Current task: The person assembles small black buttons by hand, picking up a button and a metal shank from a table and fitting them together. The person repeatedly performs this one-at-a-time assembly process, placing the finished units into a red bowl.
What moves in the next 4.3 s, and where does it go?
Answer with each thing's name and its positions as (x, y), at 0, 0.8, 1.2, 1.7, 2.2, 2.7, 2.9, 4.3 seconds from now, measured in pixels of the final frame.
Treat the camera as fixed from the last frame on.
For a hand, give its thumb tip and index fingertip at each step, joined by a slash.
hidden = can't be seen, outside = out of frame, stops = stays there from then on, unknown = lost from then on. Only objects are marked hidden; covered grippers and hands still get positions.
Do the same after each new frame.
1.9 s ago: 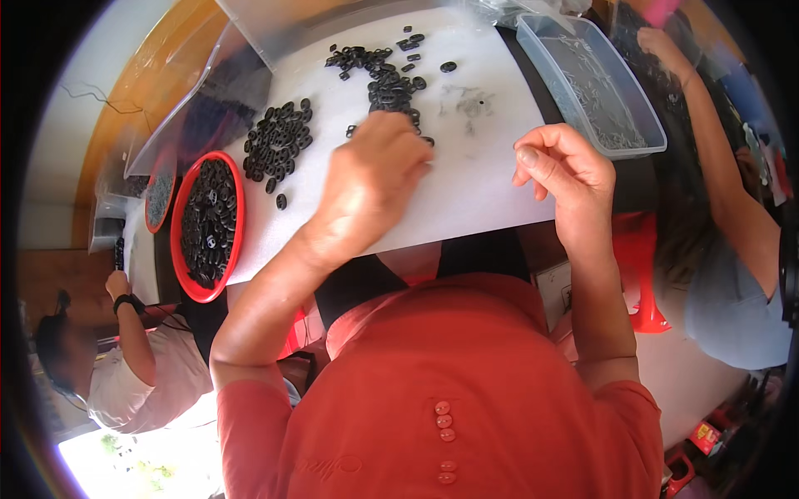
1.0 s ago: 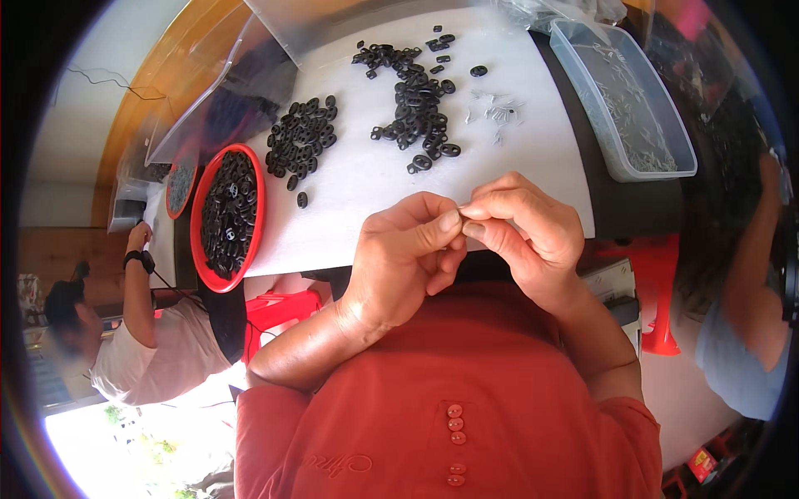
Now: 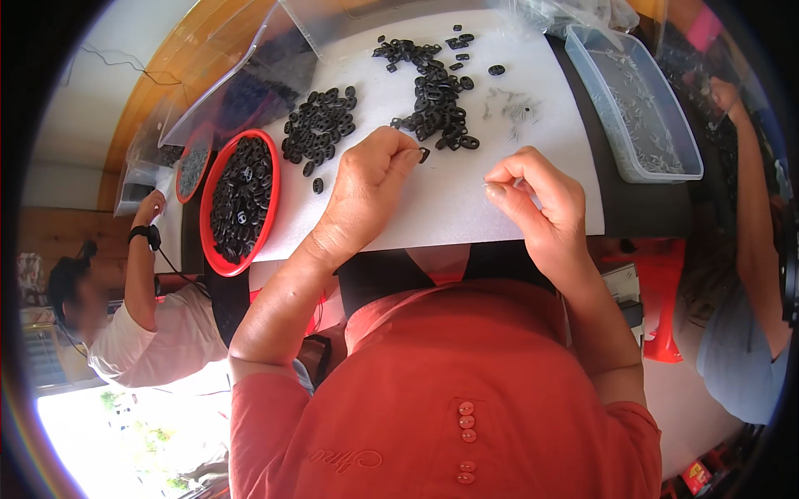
small black button insert: (423, 155) (426, 173) (414, 180) (406, 177) (403, 180) (403, 180) (401, 179) (402, 189)
thin metal pin: (486, 183) (432, 160) (418, 165) (413, 171) (411, 172) (414, 169) (417, 168) (415, 183)
left hand: (415, 155)/(413, 157) (429, 181)/(432, 176) (420, 186)/(423, 186) (413, 181)/(411, 181) (412, 187)/(408, 186) (406, 179)/(409, 178) (404, 177)/(408, 178) (413, 190)/(414, 190)
right hand: (496, 187)/(501, 184) (441, 157)/(444, 151) (430, 165)/(433, 160) (425, 173)/(424, 162) (422, 176)/(421, 166) (427, 171)/(428, 171) (427, 171)/(431, 171) (423, 183)/(433, 182)

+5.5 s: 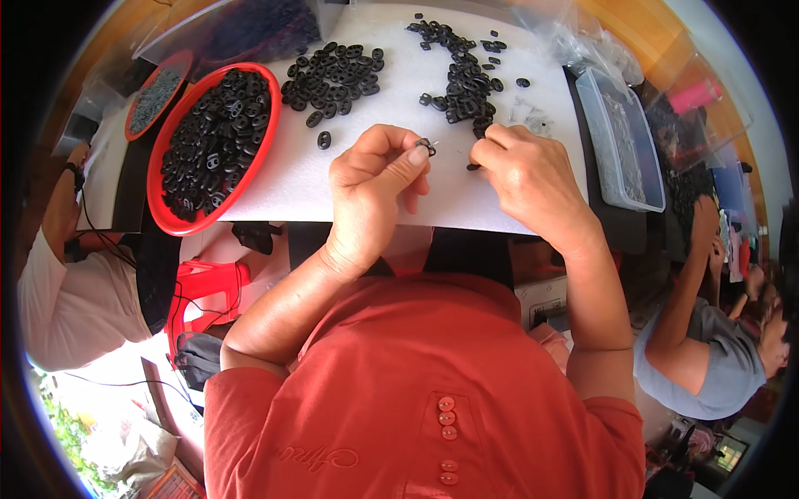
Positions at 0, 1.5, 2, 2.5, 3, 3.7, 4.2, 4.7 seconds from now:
small black button insert: (426, 147) (430, 144) (427, 142) (433, 151) (437, 157) (434, 181) (333, 163) hidden
black oval button shell: (474, 166) (450, 130) (438, 138) (437, 147) (441, 153) (437, 181) (336, 164) hidden
left hand: (419, 147)/(421, 148) (426, 147)/(427, 150) (425, 147)/(424, 150) (432, 160)/(426, 131) (442, 169)/(437, 136) (444, 197)/(437, 165) (315, 173)/(312, 147) (427, 122)/(436, 111)
right hand: (493, 164)/(489, 162) (459, 132)/(452, 120) (447, 139)/(442, 131) (449, 144)/(446, 133) (455, 147)/(450, 157) (451, 169)/(451, 194) (416, 183)/(415, 190) (551, 156)/(557, 154)

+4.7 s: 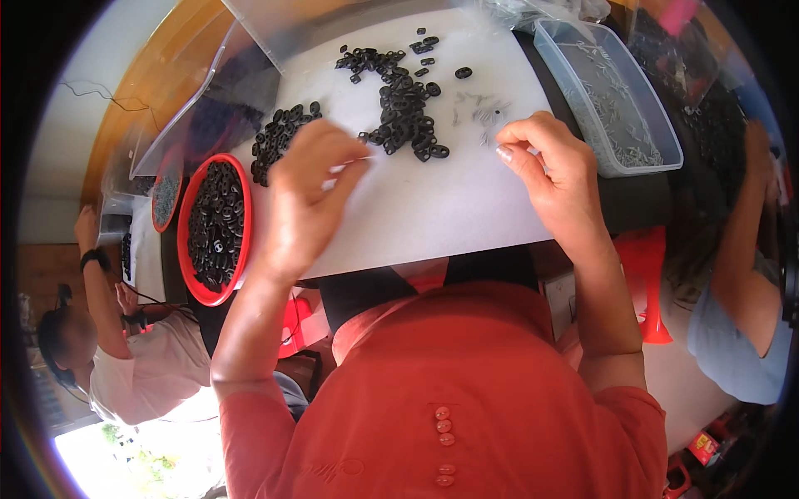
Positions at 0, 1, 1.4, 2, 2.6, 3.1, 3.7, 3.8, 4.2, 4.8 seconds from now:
thin metal pin: hidden hidden hidden hidden (469, 140) (480, 151) (474, 174) (467, 180) (479, 180) (466, 215)
left hand: (359, 167)/(359, 155) (435, 126)/(439, 117) (434, 127)/(441, 122) (437, 136)/(446, 127) (450, 147)/(449, 140) (453, 162)/(451, 158) (435, 194)/(432, 186) (444, 196)/(439, 185) (452, 197)/(442, 194) (451, 219)/(452, 224)
right hand: (506, 148)/(510, 144) (517, 151)/(520, 147) (519, 154)/(521, 150) (518, 154)/(522, 151) (489, 147)/(495, 141) (491, 155)/(497, 152) (487, 176)/(493, 175) (481, 184)/(486, 183) (491, 181)/(497, 180) (486, 216)/(486, 211)

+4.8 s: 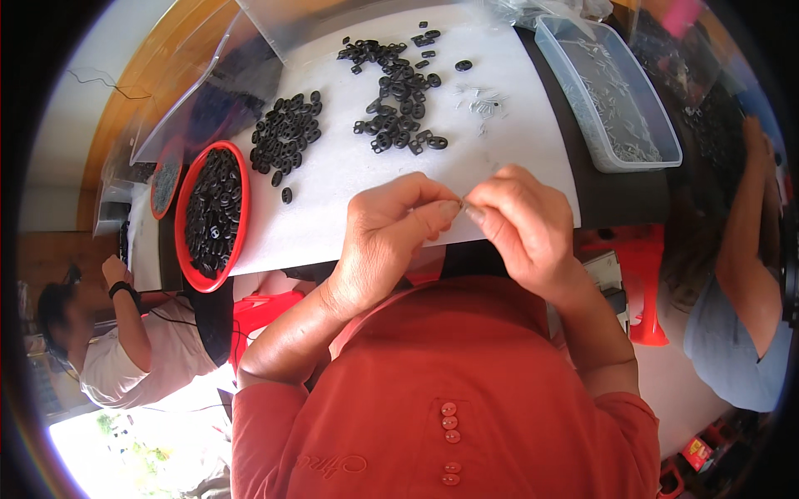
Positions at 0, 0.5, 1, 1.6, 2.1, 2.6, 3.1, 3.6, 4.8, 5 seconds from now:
small black button insert: (416, 147) (416, 147) (413, 161) (411, 176) (417, 183) (389, 175) (379, 169) (377, 178) (368, 177) (367, 177)
black oval button shell: (437, 142) (437, 142) (437, 142) (437, 142) (437, 142) (437, 142) (437, 142) (437, 142) (442, 146) (430, 161)
thin metal pin: (462, 203) (437, 219) (470, 176) (469, 174) (454, 181) (390, 170) (386, 165) (385, 173) (382, 170) (380, 168)
left hand: (447, 206)/(448, 212) (422, 225)/(431, 231) (409, 153)/(410, 139) (403, 184)/(399, 170) (414, 190)/(410, 184) (384, 179)/(391, 178) (377, 173)/(381, 171) (378, 180)/(380, 182) (367, 179)/(369, 180) (366, 179)/(368, 178)
right hand: (482, 204)/(482, 199) (453, 223)/(454, 218) (479, 177)/(484, 174) (481, 174)/(486, 173) (465, 181)/(466, 179) (399, 174)/(402, 167) (397, 166)/(400, 164) (392, 175)/(397, 172) (450, 152)/(451, 145) (447, 161)/(445, 160)

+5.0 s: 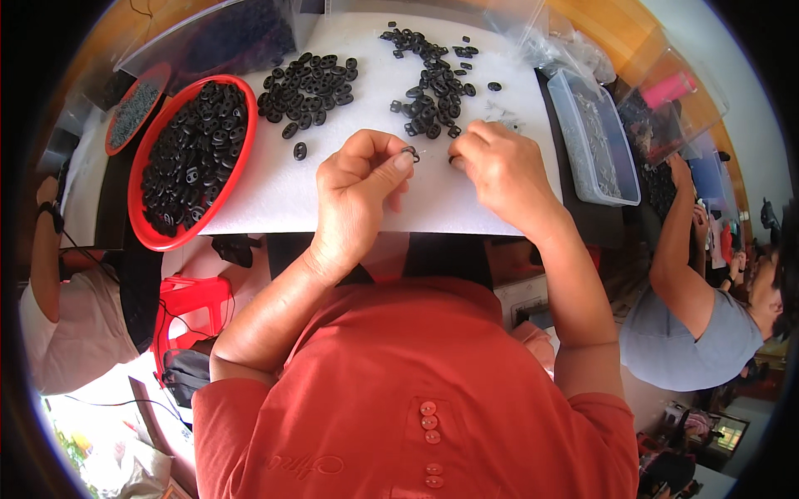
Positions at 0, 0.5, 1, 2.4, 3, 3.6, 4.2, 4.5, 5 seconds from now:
small black button insert: (411, 153) (411, 149) (408, 150) (382, 140) (371, 147) (405, 151) (407, 157) (410, 165) (405, 180)
black oval button shell: (453, 158) (447, 143) (427, 141) (401, 138) (386, 143) (412, 143) (410, 154) (412, 163) (406, 180)
left hand: (406, 156)/(405, 156) (404, 150)/(407, 154) (402, 151)/(405, 153) (379, 144)/(381, 145) (374, 152)/(376, 154) (397, 154)/(399, 155) (416, 170)/(408, 140) (420, 182)/(415, 146) (417, 197)/(407, 168)
right hand: (468, 163)/(468, 160) (454, 145)/(449, 135) (438, 139)/(432, 129) (415, 140)/(421, 137) (405, 144)/(415, 147) (425, 138)/(429, 148) (423, 143)/(425, 156) (424, 150)/(423, 169) (419, 163)/(415, 185)

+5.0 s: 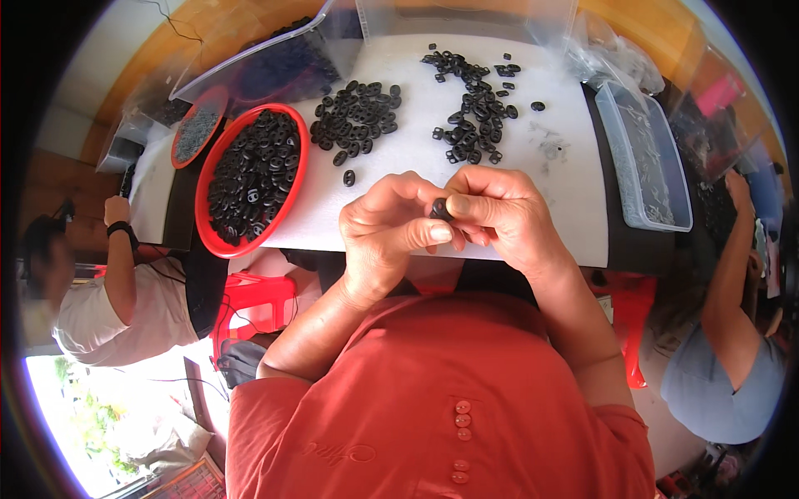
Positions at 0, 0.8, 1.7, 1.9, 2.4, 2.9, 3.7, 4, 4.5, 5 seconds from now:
small black button insert: (439, 211) (247, 128) hidden hidden hidden hidden hidden hidden hidden hidden
black oval button shell: (442, 210) (247, 128) hidden hidden hidden hidden hidden hidden hidden hidden
thin metal pin: hidden hidden hidden hidden (566, 199) (529, 210) (541, 211) stops
left hand: (449, 228)/(440, 200) (252, 140)/(249, 121) (528, 199)/(536, 189) (533, 207)/(538, 193) (554, 200)/(549, 198) (517, 214)/(514, 216) (308, 116)/(314, 107) (316, 116)/(322, 103) (262, 165)/(262, 149) (363, 152)/(368, 144)
right hand: (452, 195)/(451, 215) (582, 182)/(576, 183) (601, 206)/(600, 202) (601, 205)/(599, 201) (575, 208)/(576, 199) (536, 213)/(540, 207) (546, 217)/(553, 210) stops

